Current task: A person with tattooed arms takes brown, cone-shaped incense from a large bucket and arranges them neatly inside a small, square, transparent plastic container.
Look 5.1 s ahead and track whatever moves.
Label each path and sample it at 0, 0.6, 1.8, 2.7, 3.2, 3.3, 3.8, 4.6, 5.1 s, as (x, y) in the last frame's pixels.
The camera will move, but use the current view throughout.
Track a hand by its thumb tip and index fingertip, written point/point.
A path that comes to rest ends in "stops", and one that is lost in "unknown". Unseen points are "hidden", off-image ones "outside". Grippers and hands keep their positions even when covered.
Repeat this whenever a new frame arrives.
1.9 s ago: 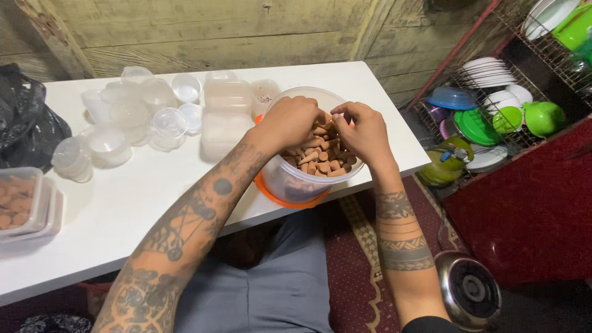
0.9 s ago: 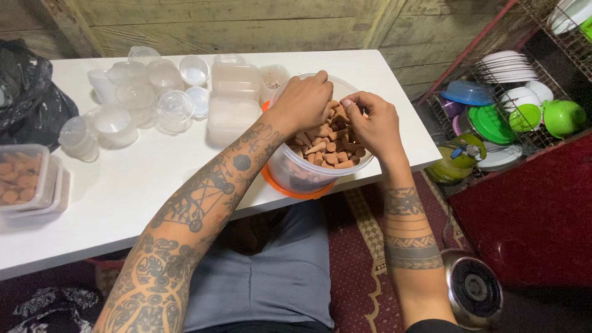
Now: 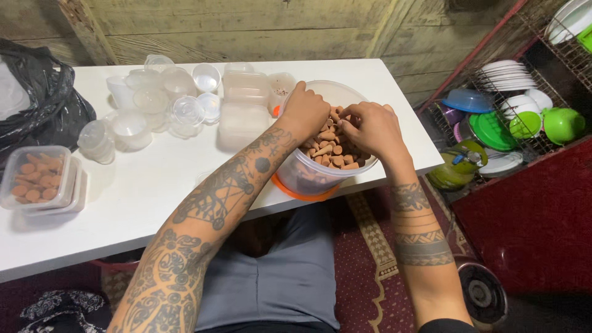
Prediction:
brown incense cone: hidden (228, 158) (215, 179) (215, 178) (221, 176) (221, 176) (219, 177) hidden hidden
left hand: (322, 118)/(318, 114) (230, 162)/(231, 151) (223, 191)/(217, 177) (213, 190)/(218, 179) (214, 191)/(218, 179) (213, 192)/(218, 179) (212, 196)/(216, 177) (229, 200)/(219, 174) (228, 195)/(217, 176)
right hand: (343, 122)/(343, 117) (277, 194)/(280, 173) (227, 173)/(226, 165) (236, 181)/(237, 177) (227, 181)/(235, 180) (226, 181)/(232, 176) (228, 175)/(225, 165) (241, 183)/(232, 182) (240, 186)/(232, 183)

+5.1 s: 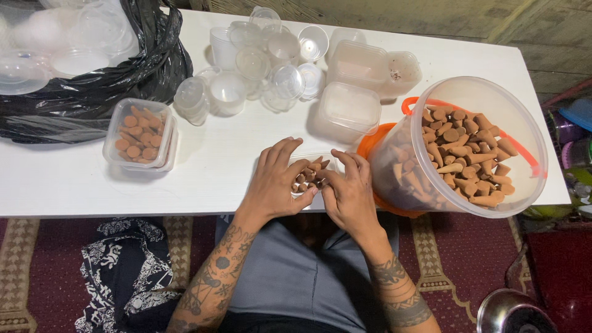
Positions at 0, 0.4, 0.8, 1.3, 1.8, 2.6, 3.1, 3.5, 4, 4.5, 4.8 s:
brown incense cone: hidden hidden hidden hidden hidden hidden hidden (465, 111) (313, 166) (301, 171) (304, 169)
left hand: (317, 192)/(307, 167) (314, 195)/(311, 171) (316, 194)/(308, 174) (313, 193)/(308, 172) (350, 186)/(338, 199) (456, 108)/(469, 97) (456, 113)/(451, 110) (482, 123)/(483, 114) (314, 177)/(320, 164) (310, 178)/(312, 148) (304, 192)/(305, 172)
right hand: (329, 184)/(321, 178) (324, 180)/(314, 166) (324, 175)/(315, 163) (333, 187)/(332, 167) (389, 208)/(386, 203) (506, 131)/(504, 123) (497, 141)/(497, 131) (500, 130)/(494, 142) (347, 194)/(350, 181) (324, 177)/(331, 163) (331, 170)/(336, 161)

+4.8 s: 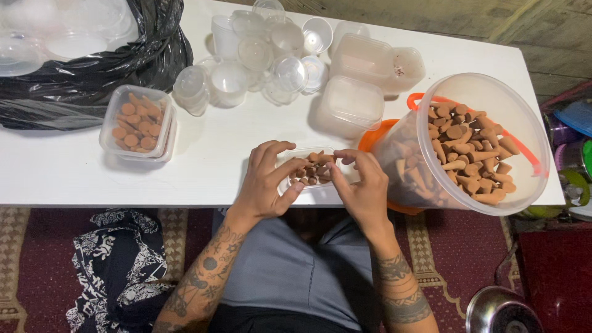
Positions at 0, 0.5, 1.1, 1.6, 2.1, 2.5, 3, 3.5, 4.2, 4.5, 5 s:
left hand: (304, 186)/(305, 166) (280, 178)/(293, 161) (281, 177)/(295, 163) (280, 177)/(295, 163) (282, 175)/(296, 161) (289, 171)/(293, 162) (289, 173)/(295, 164) (288, 174)/(297, 165) (319, 190)/(316, 167) (321, 182)/(315, 167) (465, 182)/(480, 159)
right hand: (332, 164)/(338, 156) (315, 178)/(314, 172) (302, 177)/(298, 170) (316, 187)/(307, 182) (306, 184)/(302, 173) (304, 181)/(301, 168) (305, 185)/(303, 171) (339, 195)/(339, 182) (352, 212)/(353, 197) (395, 231)/(395, 217) (554, 144)/(541, 134)

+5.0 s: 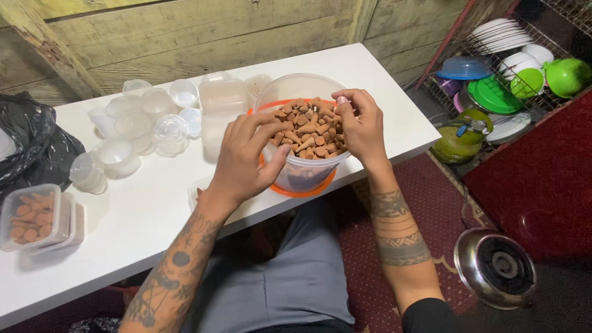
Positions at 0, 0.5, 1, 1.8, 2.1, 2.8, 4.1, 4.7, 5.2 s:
brown incense cone: hidden hidden hidden (276, 130) (239, 178) (213, 192) (206, 196) hidden hidden
left hand: (289, 147)/(288, 127) (314, 112)/(314, 106) (314, 102)/(311, 98) (277, 136)/(273, 134) (236, 186)/(233, 181) (193, 208)/(200, 201) (178, 218)/(194, 199) (192, 218)/(203, 207) (189, 220)/(197, 201)
right hand: (341, 98)/(333, 95) (340, 107)/(332, 106) (338, 109)/(330, 110) (340, 114)/(339, 104) (240, 187)/(244, 167) (219, 195)/(219, 186) (211, 200)/(204, 196) (206, 218)/(202, 206) (237, 209)/(234, 188)

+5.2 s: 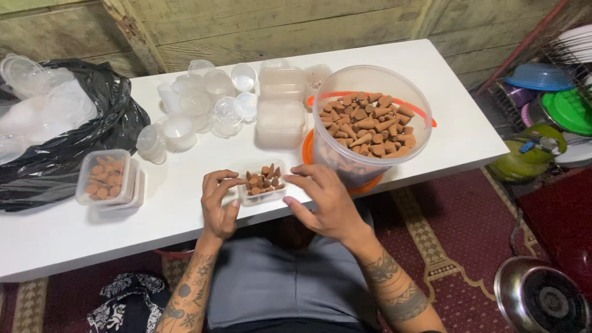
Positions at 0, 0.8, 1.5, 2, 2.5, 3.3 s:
left hand: (237, 201)/(245, 184) (373, 113)/(375, 113) (374, 122)/(370, 115) (376, 124)/(373, 115) (380, 117)/(368, 113) (370, 118)/(356, 114)
right hand: (286, 198)/(285, 177) (392, 112)/(395, 105) (400, 92)/(401, 88) (401, 92)/(399, 87) (397, 97)/(396, 92) (395, 98)/(395, 93)

